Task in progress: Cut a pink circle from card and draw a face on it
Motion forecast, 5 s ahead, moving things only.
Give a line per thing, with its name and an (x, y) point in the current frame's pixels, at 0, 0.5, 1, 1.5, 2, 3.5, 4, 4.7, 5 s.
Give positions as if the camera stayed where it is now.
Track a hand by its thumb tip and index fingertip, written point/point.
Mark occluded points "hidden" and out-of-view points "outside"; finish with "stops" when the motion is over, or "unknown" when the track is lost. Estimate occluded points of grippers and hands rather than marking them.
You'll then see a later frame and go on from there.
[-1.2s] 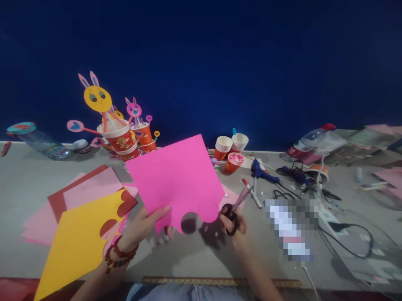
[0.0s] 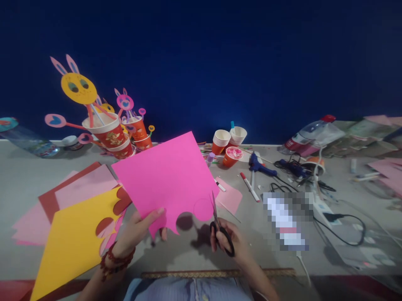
black-handled scissors: (216, 221) (216, 220) (216, 220) (216, 220) (216, 221) (216, 226) (217, 228) (217, 230) (217, 232)
left hand: (164, 207)/(165, 232) (164, 208)/(165, 233) (163, 207)/(164, 232) (165, 209)/(166, 234) (163, 208)/(164, 234) (158, 205)/(155, 231) (158, 204)/(154, 231) (158, 203)/(151, 228) (157, 202)/(150, 228)
right hand: (215, 231)/(216, 237) (215, 232)/(215, 236) (215, 232)/(215, 237) (215, 231)/(216, 236) (215, 233)/(217, 237) (215, 237)/(225, 240) (213, 238)/(224, 241) (214, 242)/(225, 243) (214, 245)/(227, 244)

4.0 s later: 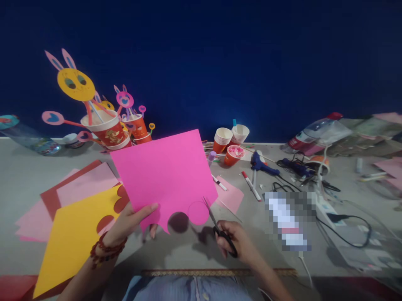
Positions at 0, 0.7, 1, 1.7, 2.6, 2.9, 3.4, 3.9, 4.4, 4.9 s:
bright pink card sheet: (167, 177) (169, 179) (171, 180) (173, 180) (178, 180) (180, 180) (179, 180) (188, 172) (185, 164) (195, 171)
black-handled scissors: (217, 227) (217, 229) (218, 231) (218, 233) (220, 236) (220, 237) (219, 238) (222, 231) (212, 235) (211, 234)
left hand: (158, 203)/(154, 230) (158, 202)/(151, 227) (157, 201)/(150, 227) (157, 201)/(148, 227) (159, 199)/(149, 217) (160, 197)/(147, 216) (159, 198)/(148, 213) (148, 197)/(158, 185) (188, 215)/(177, 218) (192, 216)/(184, 218)
right hand: (214, 237)/(225, 241) (214, 242)/(226, 243) (214, 245)/(227, 243) (216, 245)/(229, 246) (218, 251)/(234, 247) (216, 254)/(234, 247) (216, 254)/(234, 248) (218, 246)/(232, 243) (207, 250)/(220, 245) (211, 249)/(213, 250)

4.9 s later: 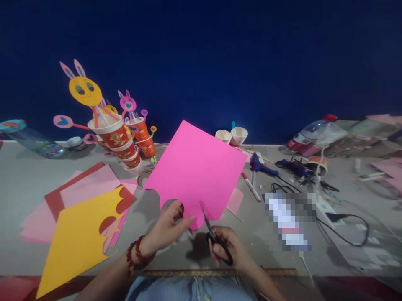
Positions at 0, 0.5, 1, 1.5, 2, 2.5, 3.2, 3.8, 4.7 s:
bright pink card sheet: (195, 171) (196, 175) (197, 175) (198, 175) (201, 176) (204, 178) (206, 179) (208, 181) (212, 186)
left hand: (193, 215)/(185, 217) (193, 216)/(185, 218) (191, 216)/(181, 218) (191, 216)/(179, 218) (190, 215)/(177, 218) (191, 218)/(180, 219) (191, 218)/(179, 217) (190, 217)/(179, 215) (188, 216)/(189, 195)

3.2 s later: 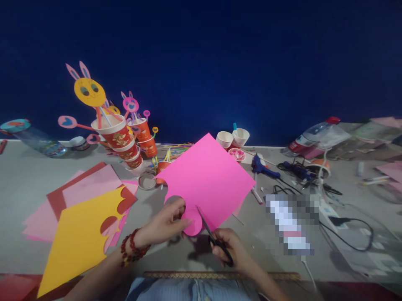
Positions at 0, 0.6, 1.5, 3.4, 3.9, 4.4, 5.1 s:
bright pink card sheet: (207, 181) (209, 182) (214, 187) (215, 189) (214, 191) stops
left hand: (192, 219)/(180, 218) (191, 218)/(180, 216) (189, 217)/(190, 196) (196, 220)/(194, 198) (195, 221)/(192, 192) stops

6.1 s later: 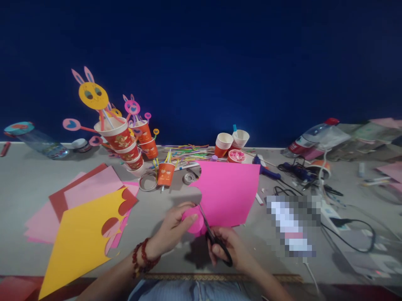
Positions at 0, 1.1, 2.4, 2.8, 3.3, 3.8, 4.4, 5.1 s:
left hand: (195, 214)/(199, 215) (196, 215)/(195, 226) (199, 214)/(192, 228) (193, 209)/(196, 209) (194, 208)/(198, 211) (196, 210)/(200, 214) (197, 210)/(198, 216) (195, 209)/(202, 210)
right hand: (212, 247)/(213, 249) (214, 248)/(217, 250) (213, 244)/(217, 248) (208, 244)/(212, 245) (208, 246)/(211, 243) (208, 245)/(210, 243) (208, 247)/(209, 246) (202, 247)/(209, 244)

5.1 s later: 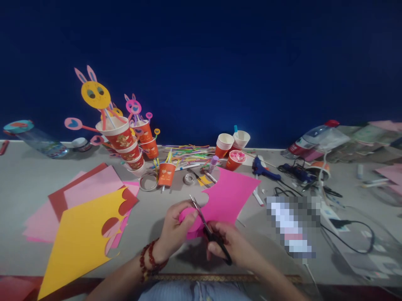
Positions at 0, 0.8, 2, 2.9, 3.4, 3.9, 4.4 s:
left hand: (197, 210)/(204, 211) (196, 211)/(199, 221) (192, 208)/(194, 214) stops
right hand: (205, 248)/(210, 245) (213, 246)/(211, 249) (206, 240)/(205, 239) (204, 238)/(204, 239) (207, 237)/(205, 240) (207, 235)/(206, 239) (206, 237)/(208, 240)

